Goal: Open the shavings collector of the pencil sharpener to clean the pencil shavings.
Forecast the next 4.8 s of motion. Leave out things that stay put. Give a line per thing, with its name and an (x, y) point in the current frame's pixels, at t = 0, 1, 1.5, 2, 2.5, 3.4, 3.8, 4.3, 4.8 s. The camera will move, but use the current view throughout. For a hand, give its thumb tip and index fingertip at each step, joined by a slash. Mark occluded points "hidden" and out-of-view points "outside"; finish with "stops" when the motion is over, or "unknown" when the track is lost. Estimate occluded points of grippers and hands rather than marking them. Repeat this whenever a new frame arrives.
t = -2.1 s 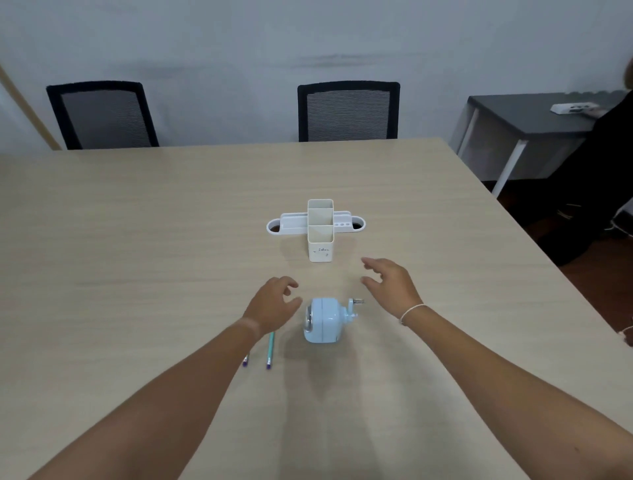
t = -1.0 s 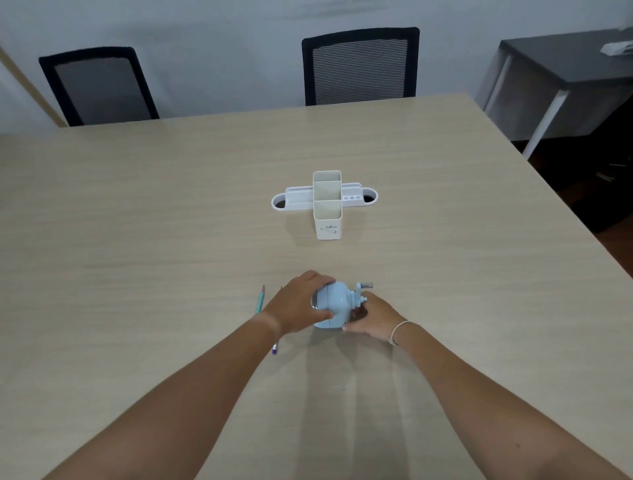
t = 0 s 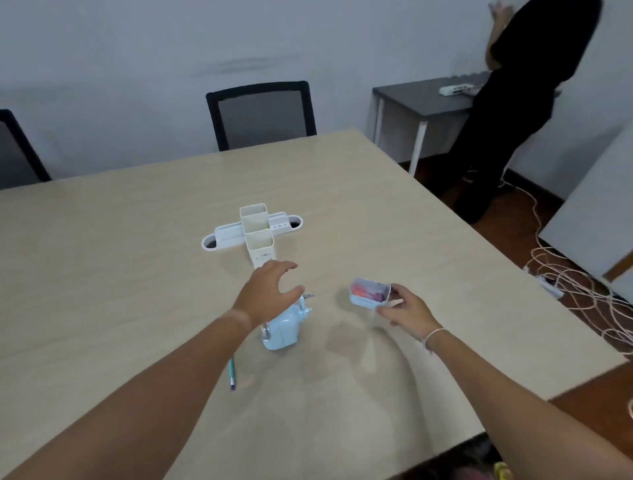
translucent shavings collector drawer: (369, 293) outside outside outside outside outside outside (555, 349) (370, 328)
left hand: (302, 287)/(297, 265) (553, 430)/(538, 398) (564, 413)/(558, 391) (551, 405)/(565, 387) (549, 404)/(566, 387) (547, 405)/(559, 389) (585, 412)/(574, 388) (459, 323)/(457, 298) (286, 326)/(283, 293)
right hand: (375, 310)/(380, 293) outside outside outside outside outside outside (566, 374)/(578, 345) (382, 342)/(380, 318)

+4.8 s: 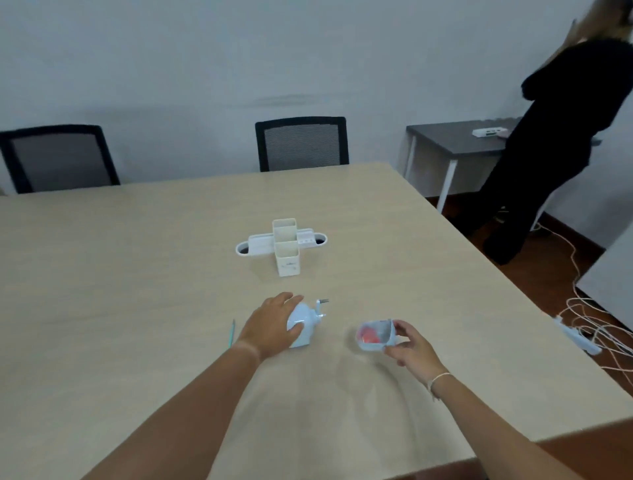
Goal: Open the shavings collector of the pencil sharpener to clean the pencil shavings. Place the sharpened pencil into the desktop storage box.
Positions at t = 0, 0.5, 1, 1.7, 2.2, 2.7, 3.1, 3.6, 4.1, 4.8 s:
translucent shavings collector drawer: (376, 336) (333, 335) (321, 327) hidden hidden hidden hidden hidden hidden hidden
teal pencil: (232, 335) (232, 335) (232, 335) (232, 335) (232, 335) (232, 335) (227, 347) (216, 333) (233, 248) (274, 234)
teal pencil: (249, 350) (249, 350) (249, 350) (249, 350) (249, 350) (249, 350) (249, 350) (240, 334) (274, 234) (304, 227)
left hand: (301, 322)/(301, 294) (292, 329)/(293, 300) (287, 325)/(290, 302) (288, 325)/(290, 301) (256, 326)/(256, 304) (223, 350)/(223, 337) (224, 353)/(221, 345) (208, 349)/(209, 346) (233, 259)/(231, 250) (275, 239)/(275, 238)
right hand: (386, 350)/(386, 328) (340, 349)/(342, 328) (329, 340)/(324, 314) (306, 343)/(312, 331) (315, 341)/(325, 348) (275, 355)/(285, 364) (249, 354)/(256, 361) (244, 348)/(246, 349) (271, 245)/(273, 240) (303, 230)/(302, 232)

